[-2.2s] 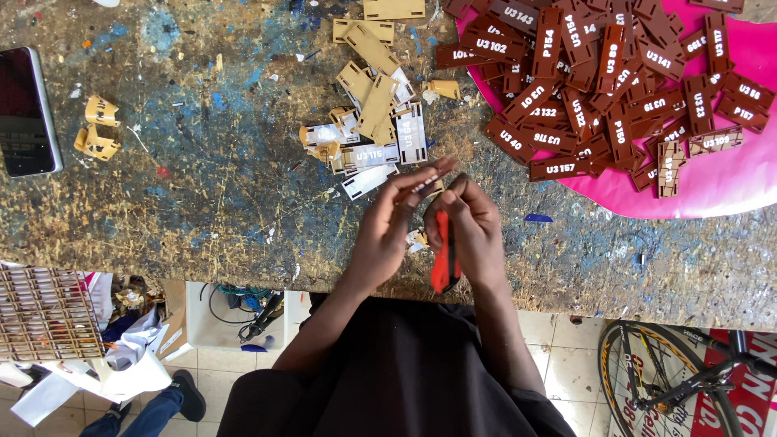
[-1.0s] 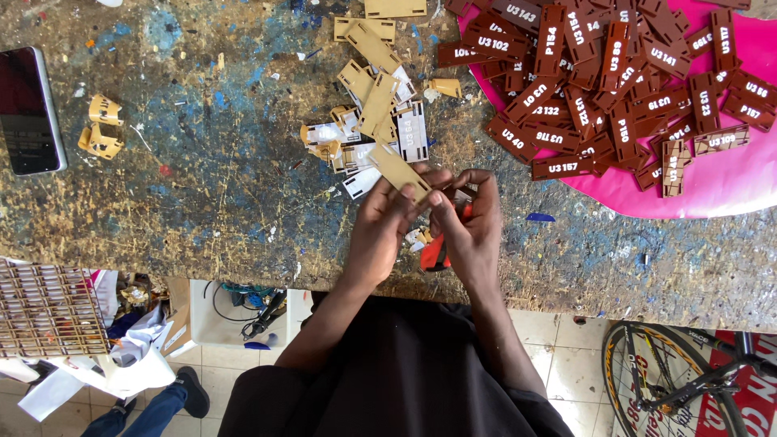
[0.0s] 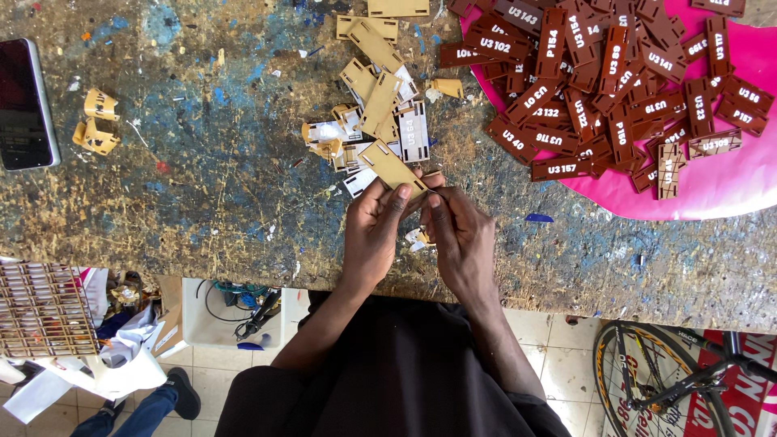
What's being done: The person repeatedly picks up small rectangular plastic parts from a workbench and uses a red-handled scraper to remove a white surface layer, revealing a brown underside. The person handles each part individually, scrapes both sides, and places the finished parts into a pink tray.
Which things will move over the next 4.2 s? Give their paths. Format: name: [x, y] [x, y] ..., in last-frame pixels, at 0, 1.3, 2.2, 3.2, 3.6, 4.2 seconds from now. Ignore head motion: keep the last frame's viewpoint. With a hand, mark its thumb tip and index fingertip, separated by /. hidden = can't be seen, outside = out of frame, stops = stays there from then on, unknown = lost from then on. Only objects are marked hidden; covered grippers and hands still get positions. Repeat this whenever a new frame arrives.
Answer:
red-handled scraper knife: hidden [438, 253] [465, 218] [455, 216] [452, 242] [453, 242]
brown plastic tag U3 05 with tan backing: [393, 170] [397, 174] [411, 190] [399, 200] [402, 200] [410, 201]
left hand: [412, 187]/[427, 170] [417, 191]/[429, 176] [423, 197]/[429, 171] [421, 202]/[416, 196] [425, 197]/[421, 197] [378, 186]/[426, 186]
right hand: [441, 199]/[424, 203] [440, 205]/[425, 212] [451, 195]/[443, 208] [429, 197]/[434, 192] [435, 208]/[432, 208] [435, 204]/[440, 203]

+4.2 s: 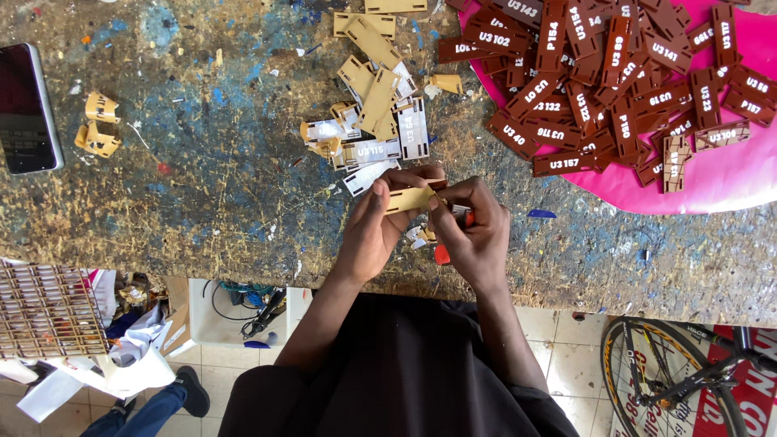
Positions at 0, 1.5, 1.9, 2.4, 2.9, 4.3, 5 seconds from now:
red-handled scraper knife: [453, 238] [475, 252] [493, 230] [475, 247] [460, 248] [457, 207] [458, 206]
brown plastic tag U3 05 with tan backing: [410, 198] [523, 31] stops
brown plastic tag U3 64 with white film and tan backing: hidden hidden hidden [415, 157] [420, 181] [391, 164] [393, 168]
white-coated plastic tag U3 19: [413, 127] [413, 127] [419, 136] [418, 149] [418, 163] stops
left hand: [376, 182]/[425, 182] [546, 11]/outside [403, 168]/[421, 133] [396, 199]/[423, 180] [406, 196]/[426, 170] [409, 185]/[412, 158] [413, 186]/[415, 158]
right hand: [434, 200]/[439, 199] [458, 196]/[472, 191] [524, 183]/[525, 164] [487, 191]/[486, 174] [454, 194]/[457, 171] [439, 185]/[429, 192] [442, 187]/[431, 192]

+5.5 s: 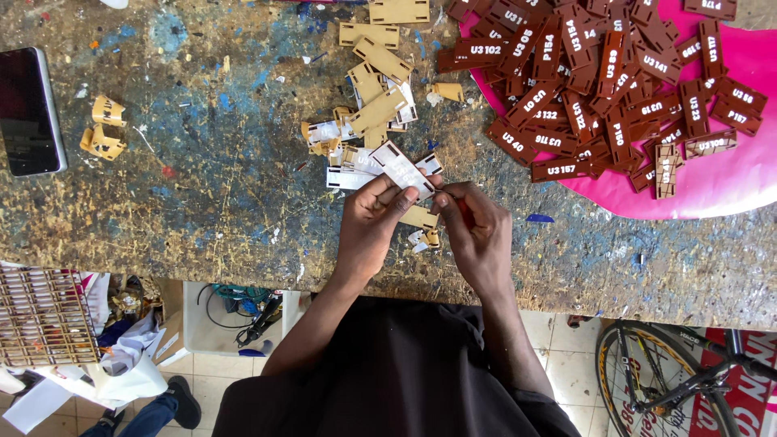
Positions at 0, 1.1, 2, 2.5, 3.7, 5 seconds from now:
red-handled scraper knife: [464, 212] hidden [464, 207] [470, 203] [468, 215] [472, 253]
brown plastic tag U3 64 with white film and tan backing: [403, 170] [406, 175] [406, 192] [394, 185] [405, 187] [423, 185]
left hand: [423, 189]/[428, 171] [421, 199]/[424, 180] [430, 206]/[423, 175] [418, 198]/[416, 173] [430, 200]/[435, 175] [424, 195]/[436, 171]
right hand: [442, 194]/[433, 205] [443, 200]/[434, 210] [439, 190]/[440, 199] [439, 186]/[448, 184] [427, 203]/[441, 195] [452, 236]/[459, 247]

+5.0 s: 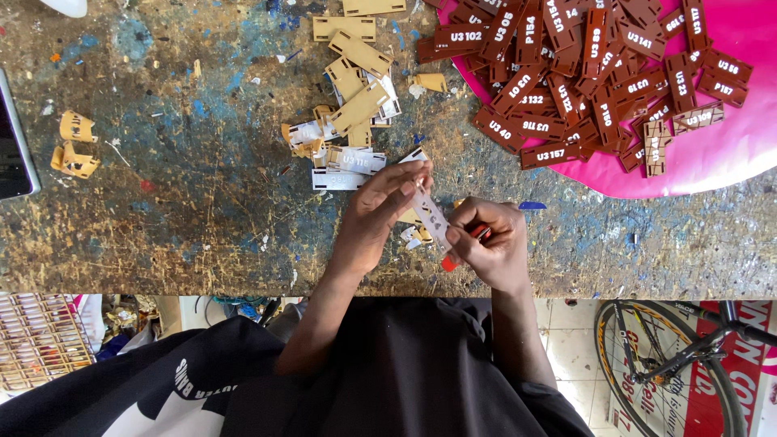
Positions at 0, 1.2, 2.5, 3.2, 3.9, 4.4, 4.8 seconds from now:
red-handled scraper knife: [465, 246] [426, 243] [438, 249] [430, 247] [450, 221] [465, 217] [460, 229]
brown plastic tag U3 64 with white film and tan backing: [410, 180] [416, 177] [426, 182] [421, 182] [423, 177] [419, 181] [412, 178]
peeled white film strip with tan underside: [431, 218] [510, 159] stops
left hand: [412, 190]/[423, 165] [400, 201]/[398, 183] [410, 206]/[409, 192] [404, 206]/[402, 191] [421, 205]/[424, 191] [401, 196]/[406, 184] [393, 192]/[394, 177]
right hand: [444, 230]/[451, 240] [425, 202]/[411, 208] [431, 193]/[417, 212] [431, 197]/[415, 214] [424, 199]/[428, 190] [446, 192]/[447, 189] [437, 197]/[441, 197]

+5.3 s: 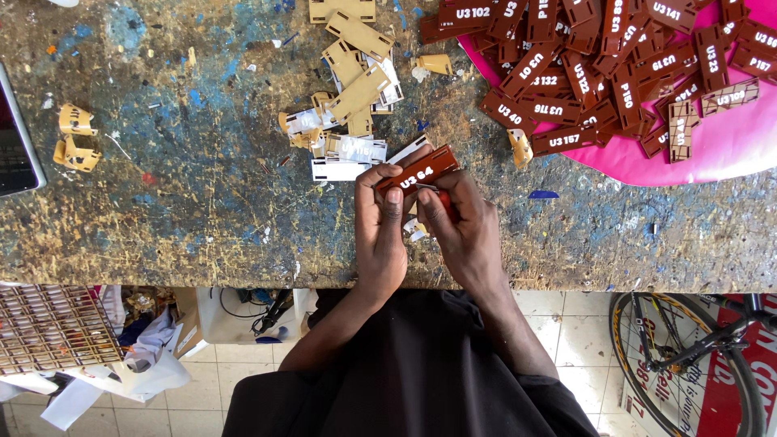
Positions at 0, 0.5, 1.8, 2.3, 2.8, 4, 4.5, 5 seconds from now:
red-handled scraper knife: [446, 206] [446, 207] [453, 228] [451, 231] stops
brown plastic tag U3 64 with white film and tan backing: [418, 175] [419, 177] [419, 175] [424, 181] stops
left hand: [398, 190]/[401, 170] [399, 194]/[406, 174] [398, 198]/[406, 168] [401, 200]/[413, 171] [402, 200]/[415, 172] stops
right hand: [426, 192]/[425, 192] [426, 191]/[425, 196] [446, 186]/[433, 195] [441, 186]/[432, 205] [441, 187]/[430, 205] [449, 186]/[430, 204] stops

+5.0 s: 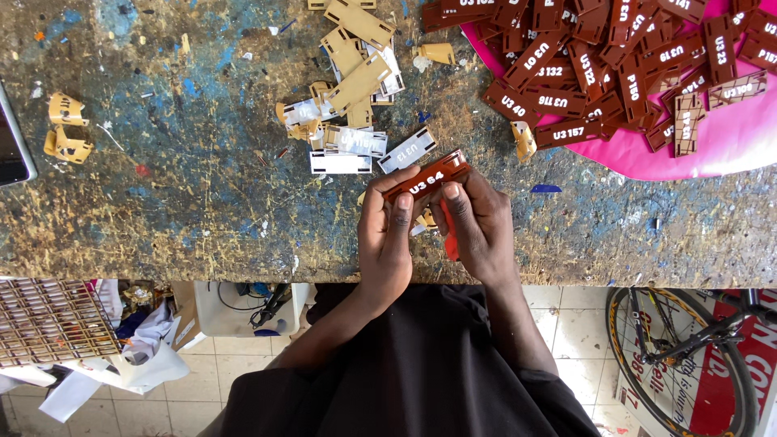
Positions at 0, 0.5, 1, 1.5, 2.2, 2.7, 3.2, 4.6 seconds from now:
red-handled scraper knife: [449, 231] [443, 233] [460, 239] [441, 239] [448, 212] [449, 207] [448, 207] [452, 201]
brown plastic tag U3 64 with white film and tan backing: [426, 180] [426, 182] [387, 191] [391, 180] [374, 176] [374, 166] [376, 164] [390, 173]
left hand: [405, 200]/[416, 171] [411, 195]/[424, 172] [383, 200]/[381, 208] [405, 197]/[380, 142] [402, 179]/[400, 158] [402, 185]/[404, 163] [403, 183]/[404, 162] [422, 186]/[407, 145]
right hand: [452, 182]/[433, 201] [450, 182]/[432, 198] [470, 175]/[454, 167] [423, 190]/[424, 188] [426, 183]/[415, 181] [428, 181]/[416, 182] [425, 181]/[415, 184] [430, 186]/[431, 199]

